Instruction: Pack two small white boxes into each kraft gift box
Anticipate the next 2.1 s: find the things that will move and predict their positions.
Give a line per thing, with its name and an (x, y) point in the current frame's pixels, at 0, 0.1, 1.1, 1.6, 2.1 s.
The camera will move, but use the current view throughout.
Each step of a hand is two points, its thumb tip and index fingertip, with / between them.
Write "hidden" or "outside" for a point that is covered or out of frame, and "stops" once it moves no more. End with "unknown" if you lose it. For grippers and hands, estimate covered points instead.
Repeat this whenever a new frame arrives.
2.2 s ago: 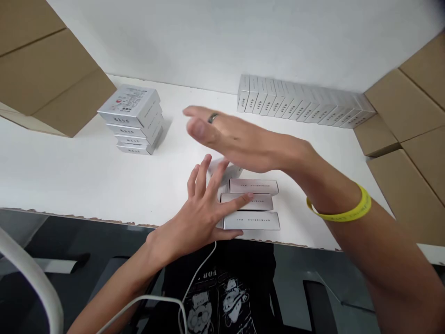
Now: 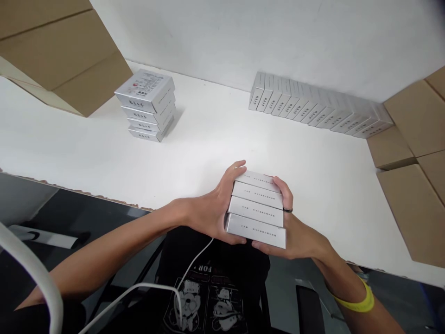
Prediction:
stack of four small white boxes: (257, 210) (256, 209) (230, 152) (202, 101) (196, 96)
left hand: (238, 240)/(251, 169) (238, 239)/(248, 167) (179, 189)/(152, 148) (81, 235)/(41, 236) (65, 243)/(26, 258)
right hand: (253, 249)/(267, 175) (252, 248)/(268, 176) (229, 142)/(233, 143) (201, 81)/(211, 88) (199, 73)/(198, 89)

